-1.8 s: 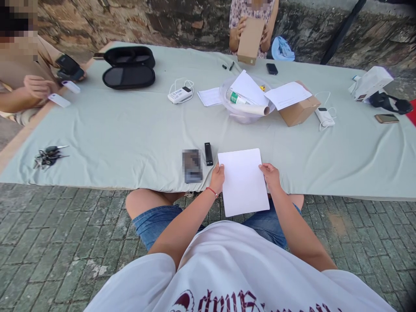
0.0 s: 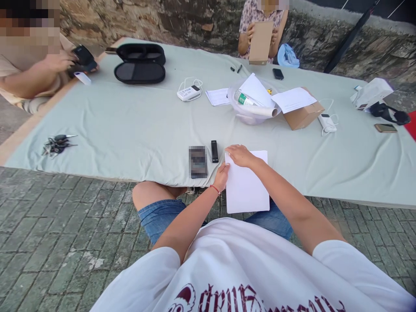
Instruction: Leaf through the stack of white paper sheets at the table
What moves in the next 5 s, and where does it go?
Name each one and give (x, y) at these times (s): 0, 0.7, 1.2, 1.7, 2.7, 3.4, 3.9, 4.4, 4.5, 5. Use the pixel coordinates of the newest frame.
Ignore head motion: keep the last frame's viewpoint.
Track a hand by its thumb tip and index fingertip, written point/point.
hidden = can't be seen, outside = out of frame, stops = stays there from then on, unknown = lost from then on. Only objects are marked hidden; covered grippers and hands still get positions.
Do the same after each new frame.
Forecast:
stack of white paper sheets: (248, 182) (246, 184) (245, 182) (244, 184) (245, 182) (242, 177) (240, 177) (239, 176) (238, 177) (234, 183)
right hand: (230, 154)/(224, 152) (233, 159)/(221, 158) (250, 153)/(249, 156) (257, 157)/(251, 152) (260, 165)/(255, 167) (253, 164)/(249, 167) (248, 163)/(247, 165) (245, 159)/(245, 161) (246, 159)/(245, 161) (244, 163)/(244, 165)

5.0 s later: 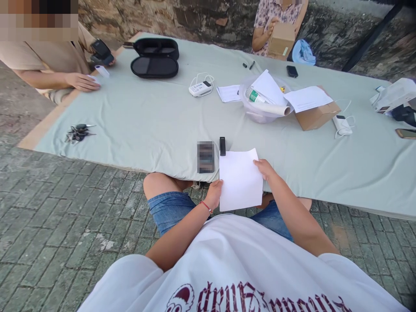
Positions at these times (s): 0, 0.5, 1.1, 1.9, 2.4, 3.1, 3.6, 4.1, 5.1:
stack of white paper sheets: (240, 180) (240, 181) (240, 184) (239, 187) (238, 187) (241, 190) (240, 190) (234, 188) (231, 186)
left hand: (225, 179)/(226, 183) (223, 181)/(223, 187) (223, 182)/(223, 187) (223, 186)/(224, 191) (222, 186)/(222, 192) (226, 189)/(226, 194) (223, 188)/(225, 193) (220, 184)/(219, 190) (219, 182)/(219, 188)
right hand: (251, 161)/(251, 163) (257, 158)/(256, 161) (249, 140)/(248, 138) (229, 157)/(230, 158) (226, 157)/(230, 158) (226, 158)/(230, 158) (225, 159)/(229, 158) (228, 156)/(230, 157) (211, 139)/(213, 136)

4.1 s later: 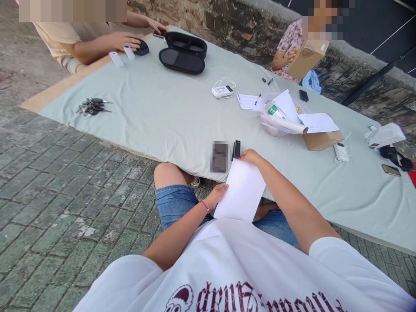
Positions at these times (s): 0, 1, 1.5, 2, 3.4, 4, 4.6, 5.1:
stack of white paper sheets: (242, 192) (240, 190) (243, 190) (247, 191) (255, 192) stops
right hand: (239, 160)/(241, 161) (226, 141)/(227, 138) (279, 173)/(274, 176) (262, 204)/(255, 201) (264, 208)/(262, 205) (276, 210)/(274, 207) (272, 210)/(270, 207) (269, 209)/(265, 206)

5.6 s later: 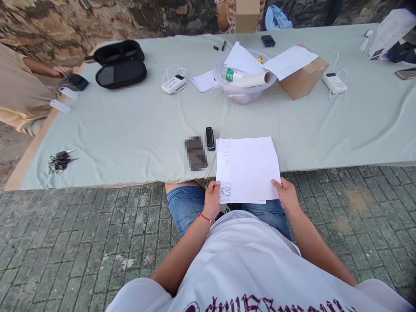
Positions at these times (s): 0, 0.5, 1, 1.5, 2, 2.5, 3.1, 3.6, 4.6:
stack of white paper sheets: (249, 170) (249, 168) (248, 168) (260, 164) (250, 167) (253, 168) (257, 169) (244, 172) (259, 167)
left hand: (220, 181)/(218, 187) (224, 183)/(228, 186) (226, 182)/(221, 188) (226, 184)/(219, 188) (226, 181)/(229, 186) (224, 180)/(221, 185) (225, 181)/(229, 185) unknown
right hand: (272, 180)/(271, 179) (270, 180)/(269, 177) (269, 180)/(268, 182) (289, 174)/(289, 171) (271, 181)/(269, 180) (279, 179)/(278, 180) (275, 187)/(275, 183) (268, 186)/(266, 188) (297, 174)/(293, 176)

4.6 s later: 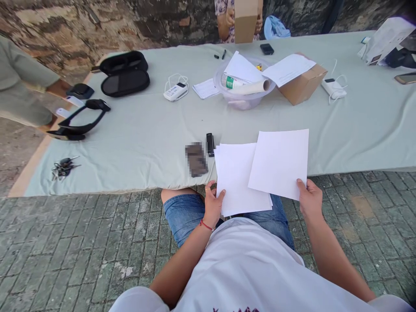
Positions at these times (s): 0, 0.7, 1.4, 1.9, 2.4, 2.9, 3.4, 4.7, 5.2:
stack of white paper sheets: (260, 172) (246, 180) (255, 180) (251, 182) (259, 179) (255, 181) (255, 181) (260, 181) (260, 182)
dark smartphone: (196, 159) (196, 159) (196, 159) (196, 159) (196, 159) (196, 159) (196, 159) (161, 161) (115, 165)
left hand: (225, 189)/(215, 182) (221, 189)/(223, 192) (225, 193)/(225, 191) (224, 198)/(225, 193) (228, 191)/(229, 188) (229, 191)/(230, 190) (233, 192)/(234, 188) (171, 171)/(147, 162) (149, 168)/(146, 168)
right hand: (298, 180)/(295, 181) (272, 187)/(273, 184) (284, 187)/(283, 185) (275, 186)/(275, 183) (285, 186)/(284, 183) (277, 185)/(277, 181) (275, 186)/(278, 181) (276, 188)/(279, 184) (275, 189)/(276, 184)

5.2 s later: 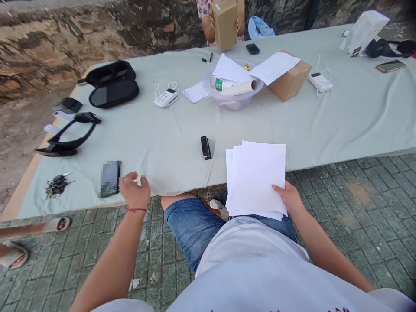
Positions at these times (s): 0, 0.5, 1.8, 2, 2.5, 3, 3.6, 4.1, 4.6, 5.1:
stack of white paper sheets: (257, 179) (246, 179) (246, 178) (250, 176) (251, 177) (247, 178) (253, 175) (246, 179) (252, 174) (245, 178)
left hand: (145, 177)/(142, 178) (223, 198)/(225, 200) (223, 194)/(218, 199) (219, 193)/(216, 195) (222, 193)/(225, 195) (225, 195)/(223, 198) (224, 197)/(222, 194) (225, 196)/(224, 198) (224, 195)/(219, 197) (220, 192)/(224, 197)
right hand: (272, 185)/(273, 180) (263, 183)/(262, 181) (264, 182)/(263, 179) (273, 180)/(272, 177) (271, 180)/(269, 176) (264, 181)/(262, 177) (277, 178)/(276, 176) (265, 180)/(265, 180) (278, 177)/(277, 174) (264, 181)/(263, 176)

